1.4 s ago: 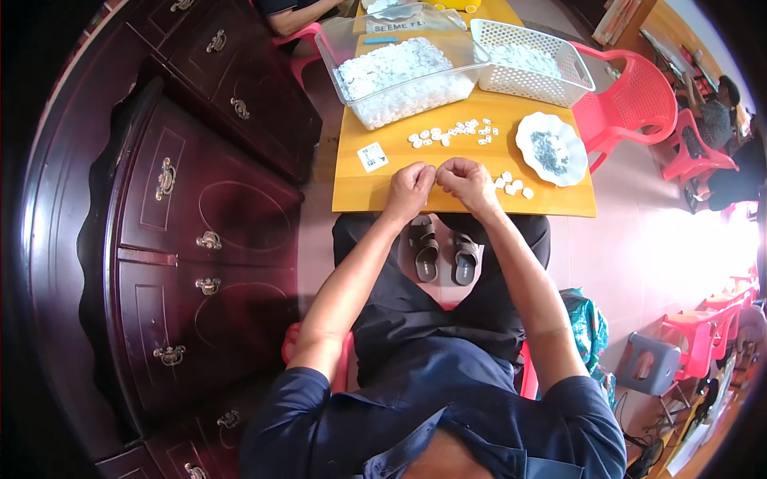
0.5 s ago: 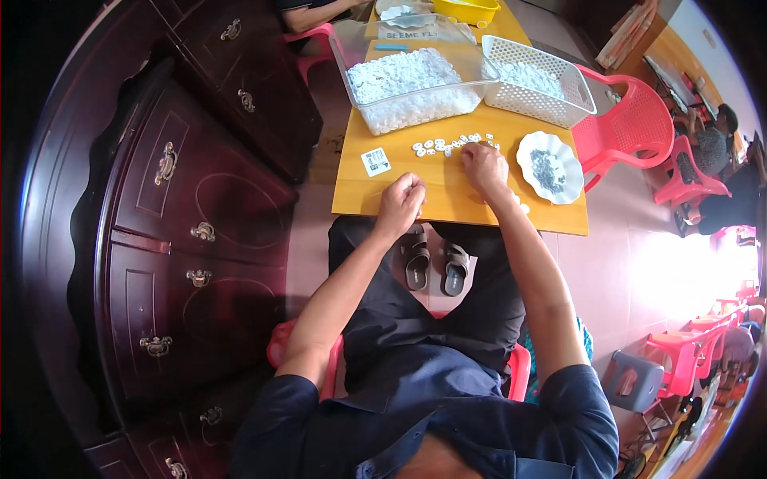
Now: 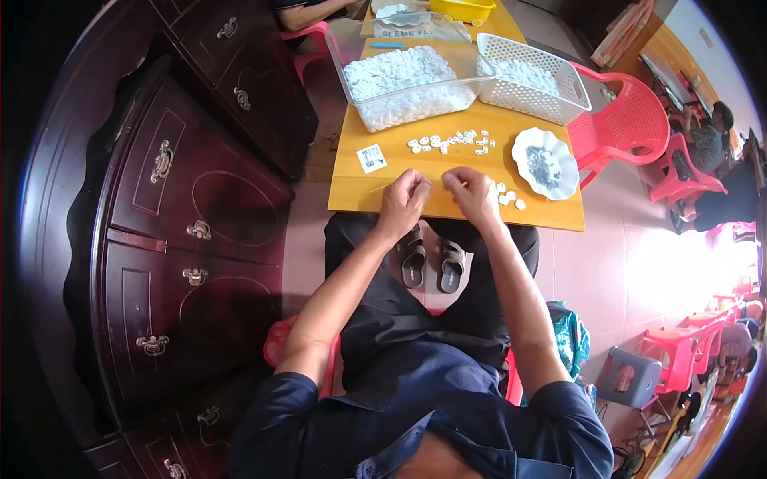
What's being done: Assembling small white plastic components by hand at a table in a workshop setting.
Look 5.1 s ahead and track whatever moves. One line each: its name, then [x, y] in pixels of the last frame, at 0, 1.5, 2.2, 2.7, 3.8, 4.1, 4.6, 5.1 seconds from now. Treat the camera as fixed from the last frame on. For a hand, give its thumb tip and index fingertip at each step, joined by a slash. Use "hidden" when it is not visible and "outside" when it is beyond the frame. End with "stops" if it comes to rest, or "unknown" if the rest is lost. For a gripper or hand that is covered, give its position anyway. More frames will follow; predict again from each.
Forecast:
left hand: [427, 185]/[426, 189] [408, 197]/[407, 201] [402, 204]/[402, 207] [412, 204]/[413, 208] [443, 225]/[442, 228] [456, 249]/[455, 251] [457, 260]/[457, 261] [458, 261]/[457, 261]
right hand: [446, 178]/[449, 181] [463, 158]/[467, 159] [437, 166]/[433, 163] [430, 185]/[438, 184] [473, 243]/[469, 244] [470, 262]/[467, 263] [467, 267]/[463, 265] [465, 267]/[462, 265]

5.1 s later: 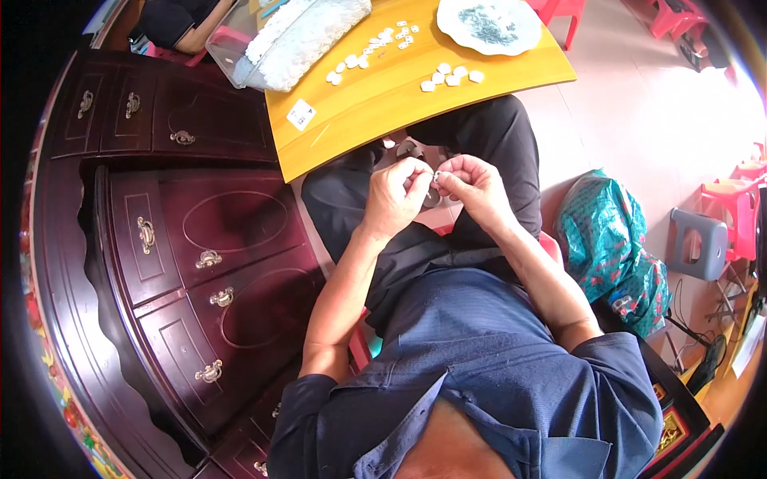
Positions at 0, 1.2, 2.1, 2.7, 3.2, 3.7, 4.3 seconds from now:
white plastic housing: [337, 80] hidden hidden hidden hidden [444, 192] [421, 176]
small white plastic insert: [436, 177] [444, 169] [441, 169] [441, 165] [451, 161] [445, 162] [432, 178]
left hand: [427, 172]/[428, 172] [344, 99]/[335, 80] [368, 97]/[363, 99] [414, 159]/[409, 162] [472, 214]/[471, 208] [442, 196]/[449, 182] [421, 183]/[421, 164]
right hand: [441, 175]/[440, 173] [449, 166]/[447, 168] [448, 167]/[446, 169] [447, 163]/[445, 163] [459, 161]/[454, 160] [453, 161]/[449, 160] [440, 175]/[437, 172]

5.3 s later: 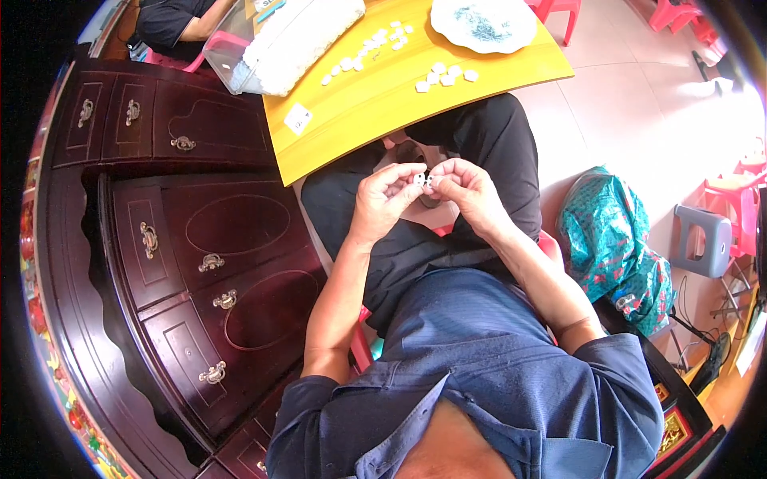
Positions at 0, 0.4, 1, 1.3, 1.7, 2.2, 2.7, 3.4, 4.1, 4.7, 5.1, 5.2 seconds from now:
white plastic housing: [419, 180] [423, 183] [427, 183] [432, 180] [433, 180] [443, 173] [442, 174] [400, 124] [404, 97] [429, 76] stops
left hand: [420, 187]/[423, 169] [424, 189]/[428, 173] [437, 196]/[429, 156] [439, 186]/[434, 162] [440, 187]/[438, 166] [445, 178]/[445, 161] [441, 177]/[444, 160] [399, 132]/[395, 120] [411, 103]/[405, 94] [409, 82]/[398, 64] [386, 54]/[378, 56] [377, 57]/[372, 60]
right hand: [437, 178]/[432, 176] [435, 181]/[432, 180] [435, 179]/[428, 180] [441, 172]/[434, 176] [444, 170]/[433, 178] [452, 169]/[442, 176] [444, 167]/[433, 177] [440, 166]/[427, 172] [450, 165]/[436, 171] [453, 166]/[439, 171] [459, 164]/[445, 168] [453, 164]/[438, 170]

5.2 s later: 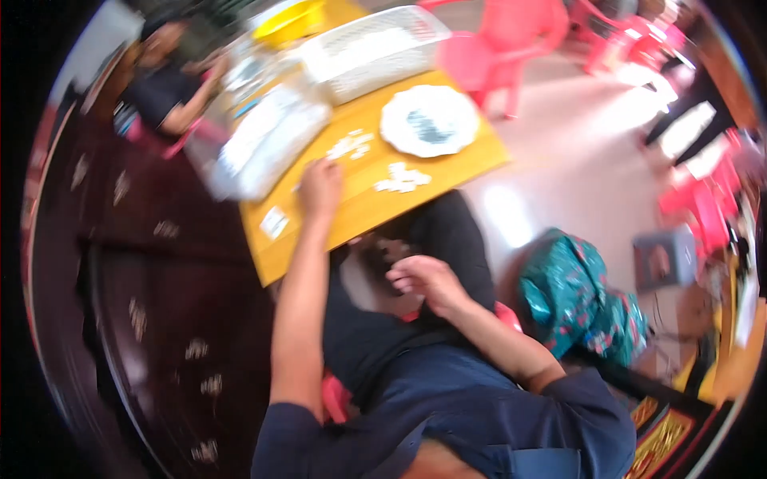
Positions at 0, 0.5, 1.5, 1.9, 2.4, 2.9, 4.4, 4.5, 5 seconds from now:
left hand: [336, 167]/[332, 169] [323, 169]/[319, 171] [383, 274]/[376, 276] [386, 279]/[382, 277] [381, 280]/[377, 280] [374, 270]/[373, 279] [391, 284]/[386, 283] stops
right hand: [409, 261]/[396, 267] [395, 261]/[386, 269] [388, 266]/[383, 275] [386, 269]/[384, 284] [384, 273]/[383, 287] [383, 274]/[386, 277] [362, 161]/[365, 157] [358, 155]/[359, 152] [330, 161]/[332, 160]

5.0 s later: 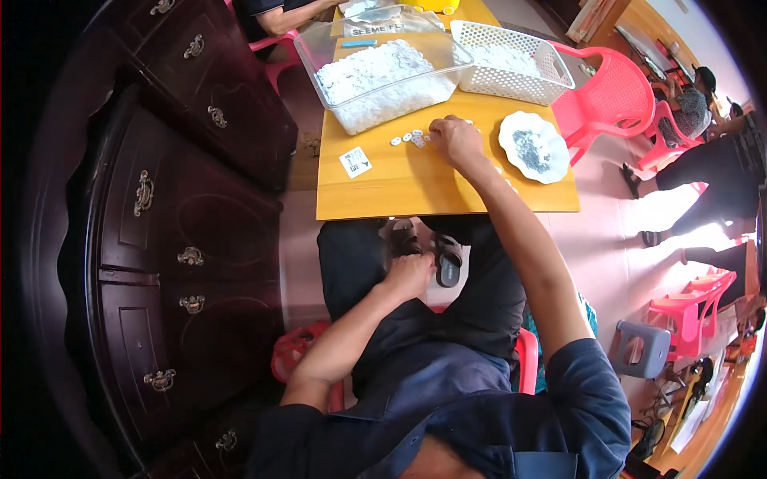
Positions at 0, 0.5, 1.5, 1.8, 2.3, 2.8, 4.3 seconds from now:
left hand: [435, 267]/[427, 264] [436, 261]/[430, 260] [451, 243]/[451, 250] [451, 245]/[450, 250] [450, 245]/[449, 250] [453, 248]/[451, 252] [438, 209]/[436, 213]
right hand: [435, 133]/[435, 133] [424, 138]/[435, 135] [469, 251]/[465, 244] [464, 255]/[462, 248] [460, 255]/[461, 250] [459, 256]/[461, 251] [466, 252]/[469, 244]

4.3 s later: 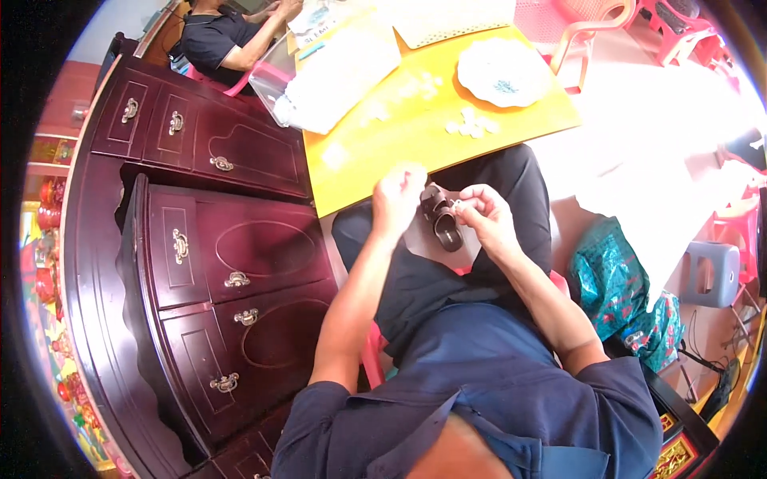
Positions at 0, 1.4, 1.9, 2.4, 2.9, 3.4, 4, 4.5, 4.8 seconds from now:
white plastic housing: hidden [466, 222] [480, 235] [462, 230] [428, 207] [432, 211] [434, 213] stops
small white plastic insert: [454, 207] [465, 193] [465, 193] [461, 197] [449, 209] [448, 213] stops
left hand: [418, 172]/[421, 176] [462, 226]/[466, 213] [481, 244]/[483, 229] [457, 222]/[460, 220] [429, 210]/[430, 199] [432, 217]/[434, 202] [432, 219]/[435, 203] [436, 221]/[439, 205] [437, 223]/[441, 206]
right hand: [459, 206]/[462, 197] [468, 194]/[466, 188] [470, 193]/[467, 189] [465, 198]/[462, 193] [454, 211]/[450, 206] [451, 213]/[448, 208] [448, 220]/[444, 214] stops

